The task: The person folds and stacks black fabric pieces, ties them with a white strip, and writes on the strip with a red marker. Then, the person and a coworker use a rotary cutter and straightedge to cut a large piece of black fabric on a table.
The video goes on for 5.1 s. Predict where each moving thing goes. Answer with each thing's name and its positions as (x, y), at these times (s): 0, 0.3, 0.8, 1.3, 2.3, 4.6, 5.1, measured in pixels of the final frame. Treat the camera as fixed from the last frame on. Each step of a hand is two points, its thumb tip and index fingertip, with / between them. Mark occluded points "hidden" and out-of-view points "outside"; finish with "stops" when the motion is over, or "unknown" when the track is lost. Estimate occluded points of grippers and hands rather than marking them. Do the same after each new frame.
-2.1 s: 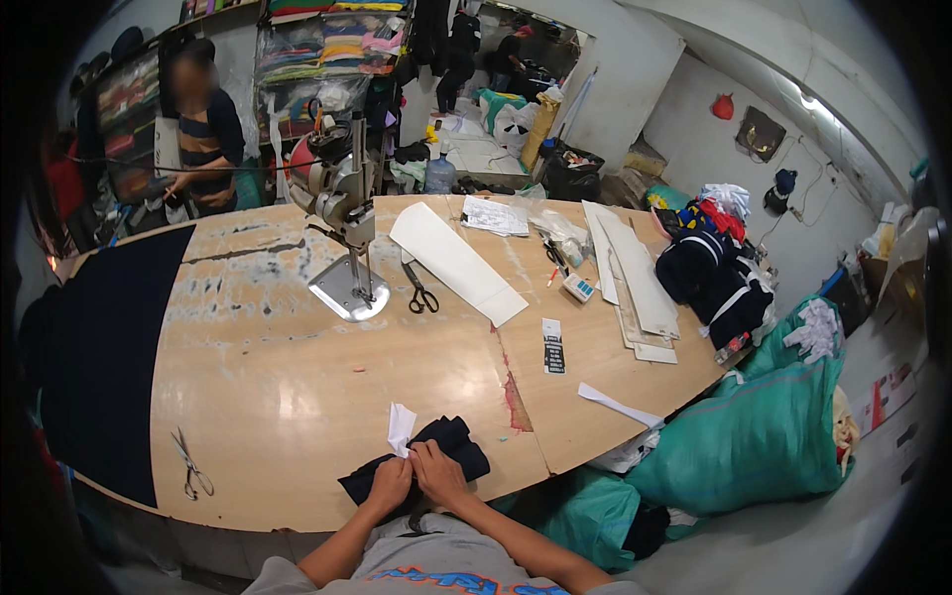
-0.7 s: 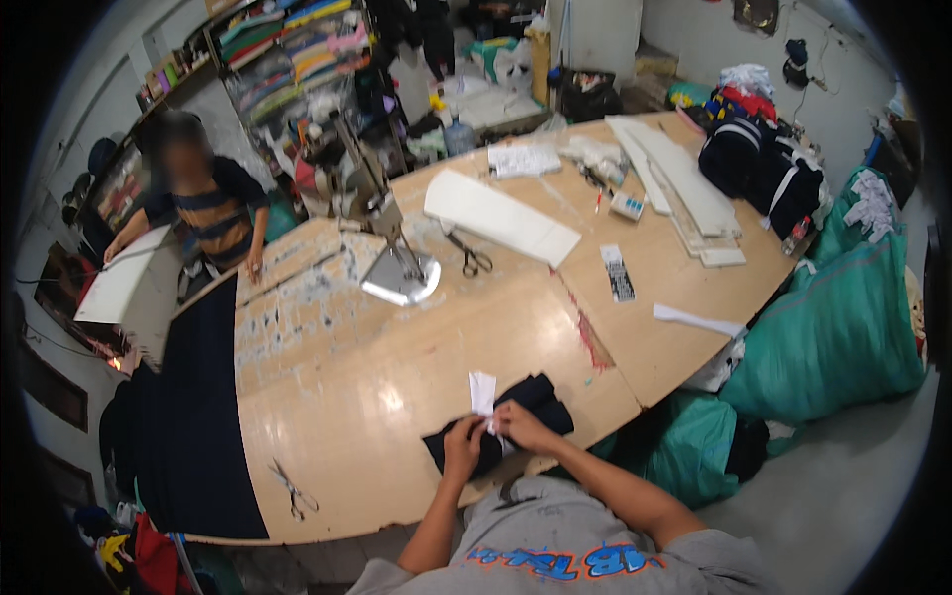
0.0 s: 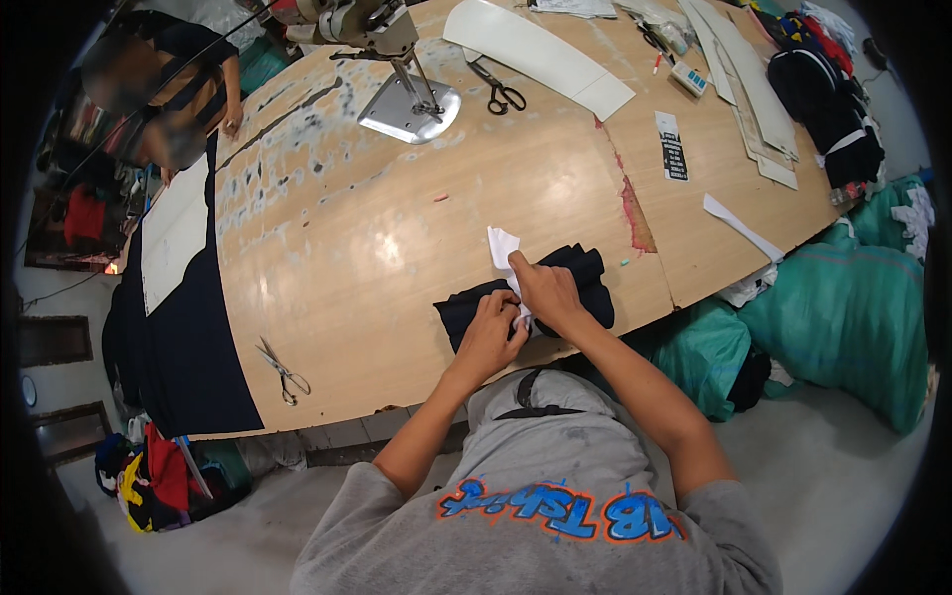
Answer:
black fabric bundle: (524, 302) (522, 304) (523, 298) (532, 291) (524, 284) (532, 276) (532, 276)
white fabric strip: (516, 290) (519, 306) (517, 301) (529, 290) (523, 288) (536, 280) (536, 280)
left hand: (526, 324)/(519, 319) (522, 324)/(515, 328) (501, 318)/(505, 329) (511, 321)/(511, 352) outside/(856, 423) outside (486, 313)/(484, 313)
right hand: (521, 280)/(520, 264) (513, 279)/(503, 260) (515, 247)/(512, 234) (532, 227)/(529, 212) (558, 282)/(565, 244) (663, 293)/(663, 283) (665, 337)/(658, 334)

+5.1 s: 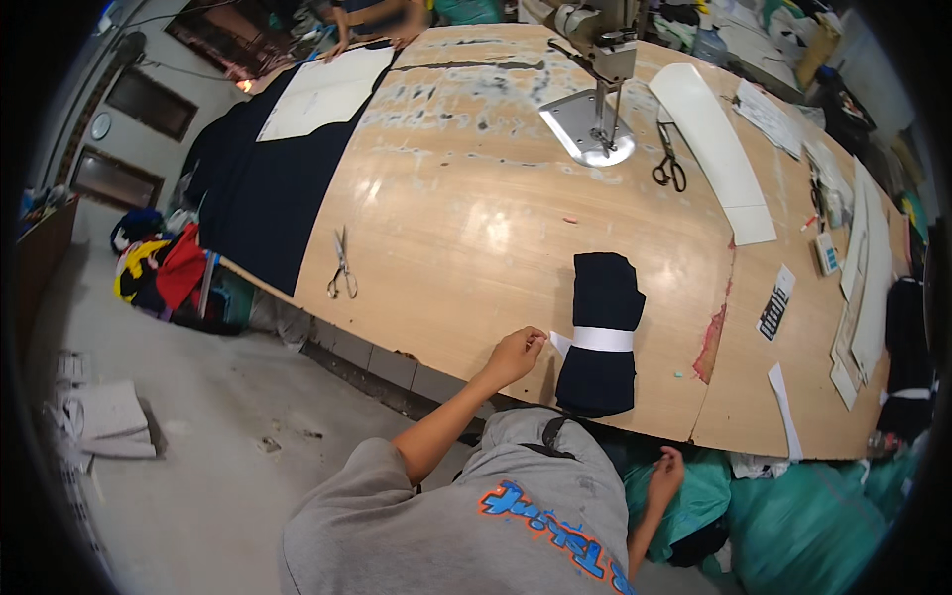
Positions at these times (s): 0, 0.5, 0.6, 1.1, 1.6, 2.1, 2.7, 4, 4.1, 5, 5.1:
black fabric bundle: (601, 333) (601, 333) (601, 333) (601, 333) (601, 333) (605, 332) (604, 330) (629, 273) stops
white fabric strip: (601, 339) (601, 339) (601, 339) (601, 339) (601, 339) (613, 338) (604, 331) (627, 285) stops
red marker: (809, 223) (809, 223) (809, 223) (801, 218) (791, 223) (703, 323) (707, 367) (634, 292) stops
white marker cap: hidden (806, 222) (806, 222) (782, 248) (743, 286) (677, 340) hidden (574, 226) stops
left hand: (544, 338)/(542, 337) (538, 353)/(535, 345) (537, 360)/(534, 352) (534, 367)/(535, 360) (531, 351)/(534, 345) (611, 329)/(611, 316) (590, 361)/(589, 368) (607, 223)/(586, 220) stops
right hand: (668, 455)/(664, 450) (786, 294)/(784, 283) (793, 249)/(793, 236) (780, 218)/(787, 212) (788, 237)/(792, 229) (680, 327)/(684, 322) (698, 353)/(692, 341) (627, 284)/(633, 280) (631, 290)/(636, 288) stops

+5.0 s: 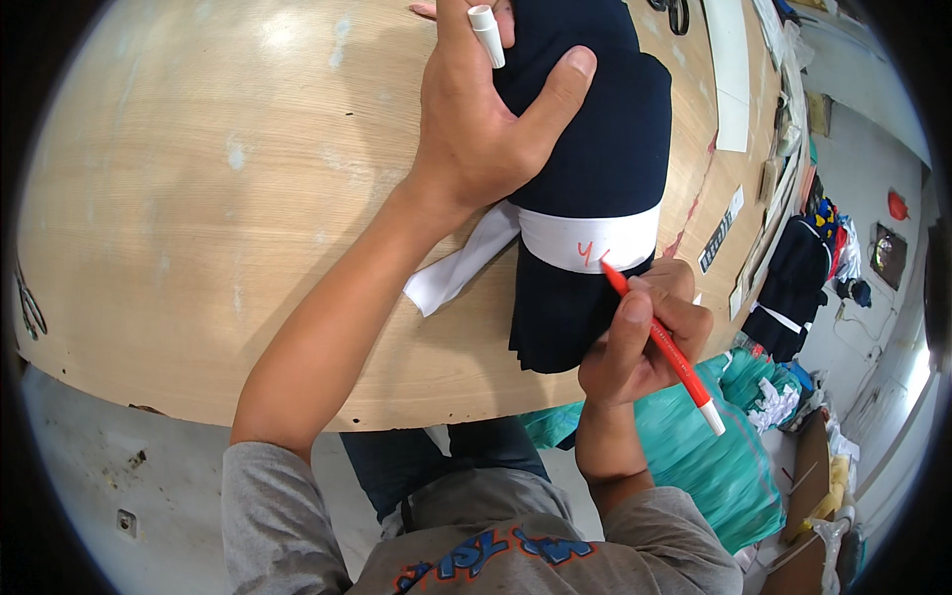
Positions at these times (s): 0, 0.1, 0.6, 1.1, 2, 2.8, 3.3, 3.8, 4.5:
black fabric bundle: (586, 196) (587, 197) (587, 203) (588, 203) (581, 199) (566, 183) (550, 159) (544, 156) (543, 156)
white fabric strip: (588, 242) (589, 242) (591, 244) (593, 244) (590, 246) (594, 244) (592, 225) (588, 226) (597, 220)
red marker: (662, 341) (657, 339) (692, 344) (688, 330) (703, 309) (731, 260) (733, 239) (726, 223) (722, 216)
white marker cap: (486, 36) (491, 35) (481, 37) (481, 35) (469, 35) (452, 36) (405, 41) stops
left hand: (577, 58)/(513, 30) (581, 57)/(517, 28) (570, 55)/(509, 34) (583, 55)/(516, 30) (568, 61)/(504, 31) (543, 53)/(482, 28) (488, 34)/(435, 28) (476, 32)/(430, 32) (473, 26)/(434, 15)
right hand: (632, 296)/(641, 298) (627, 293)/(636, 296) (679, 310)/(681, 296) (677, 297)/(675, 293) (683, 274)/(684, 274) (728, 241)/(699, 223) (724, 216)/(691, 218) (707, 196)/(683, 207) (703, 193)/(677, 202)

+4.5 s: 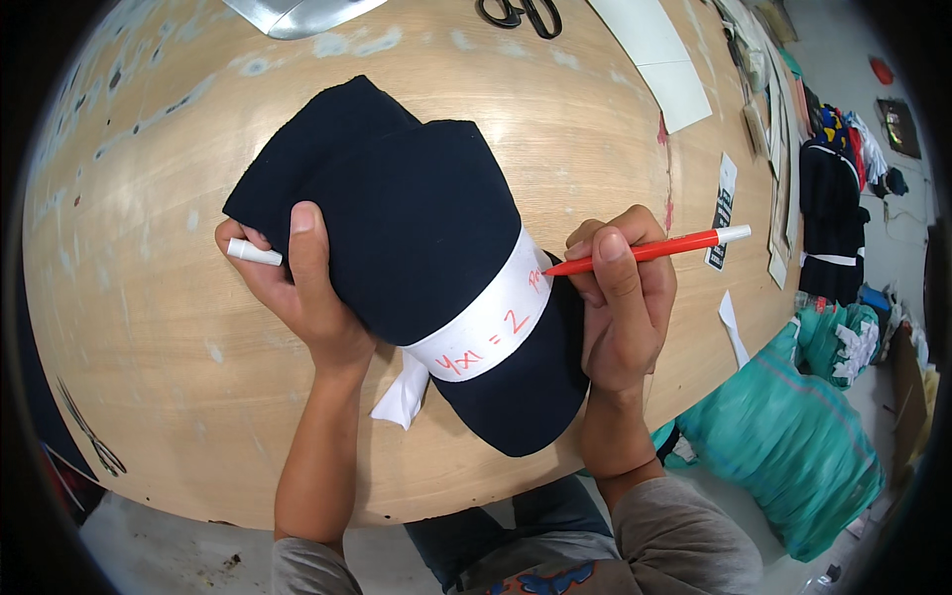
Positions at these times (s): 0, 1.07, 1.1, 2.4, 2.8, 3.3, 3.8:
black fabric bundle: (431, 275) (431, 276) (432, 275) (446, 249) (446, 249) (422, 260) (524, 323)
white fabric strip: (485, 330) (493, 326) (494, 325) (472, 276) (472, 276) (440, 267) (582, 350)
red marker: (650, 250) (638, 235) (637, 234) (752, 573) (729, 509) (236, 506) (375, 462)
white marker cap: (254, 253) (251, 259) (252, 257) outside hidden hidden hidden
right hand: (610, 237)/(590, 258) (600, 216)/(584, 245) (599, 216)/(583, 244) outside outside (429, 348)/(514, 217) (610, 411)/(610, 291)

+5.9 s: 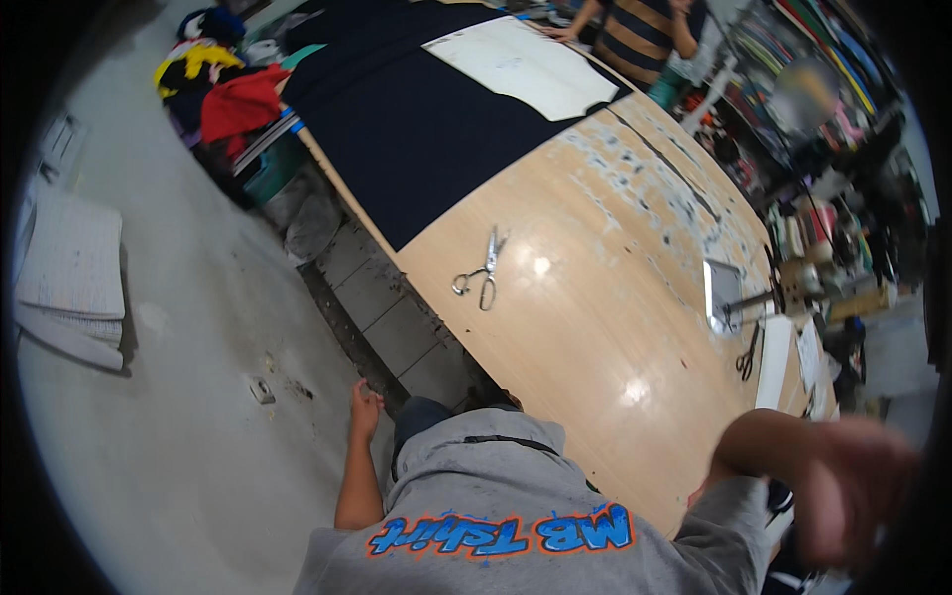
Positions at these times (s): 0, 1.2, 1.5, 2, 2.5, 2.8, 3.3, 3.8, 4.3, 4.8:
silver scissors: (486, 271) (543, 238) (531, 232) stops
left hand: (373, 392)/(365, 378) (304, 260)/(309, 261) (295, 214)/(301, 211) (325, 101)/(325, 94) (314, 106)/(316, 99) (315, 106)/(317, 98) (313, 107)/(314, 99) (311, 107)/(311, 98) (314, 79)/(322, 81) (214, 68)/(219, 67)

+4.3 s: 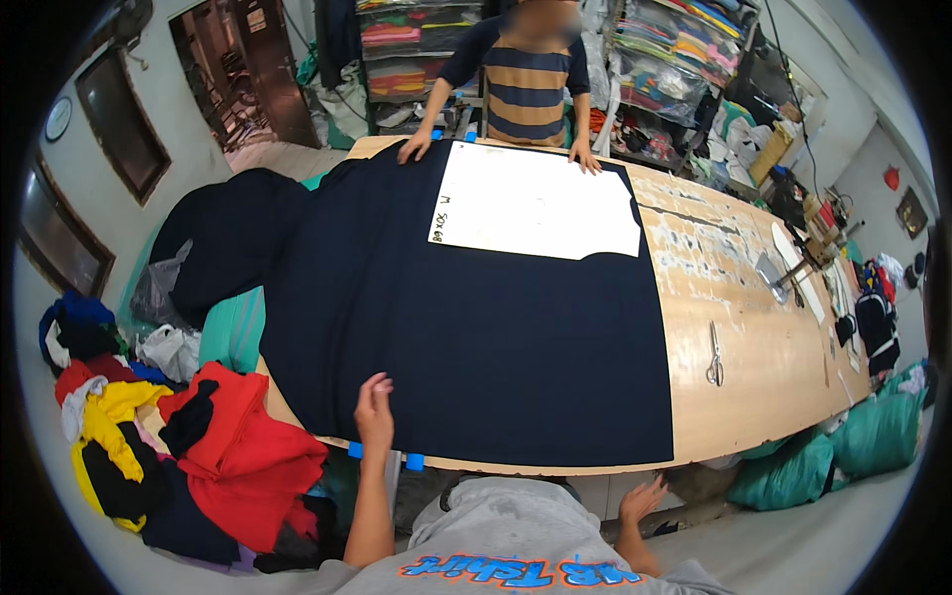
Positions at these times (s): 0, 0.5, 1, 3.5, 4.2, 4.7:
left hand: (379, 384)/(383, 376) (766, 559)/(784, 541) (823, 552)/(837, 543) unknown
right hand: (642, 486)/(663, 476) (605, 491)/(606, 484) (573, 471)/(566, 457) (645, 488)/(642, 479) (628, 519)/(621, 517) (583, 499)/(575, 495)

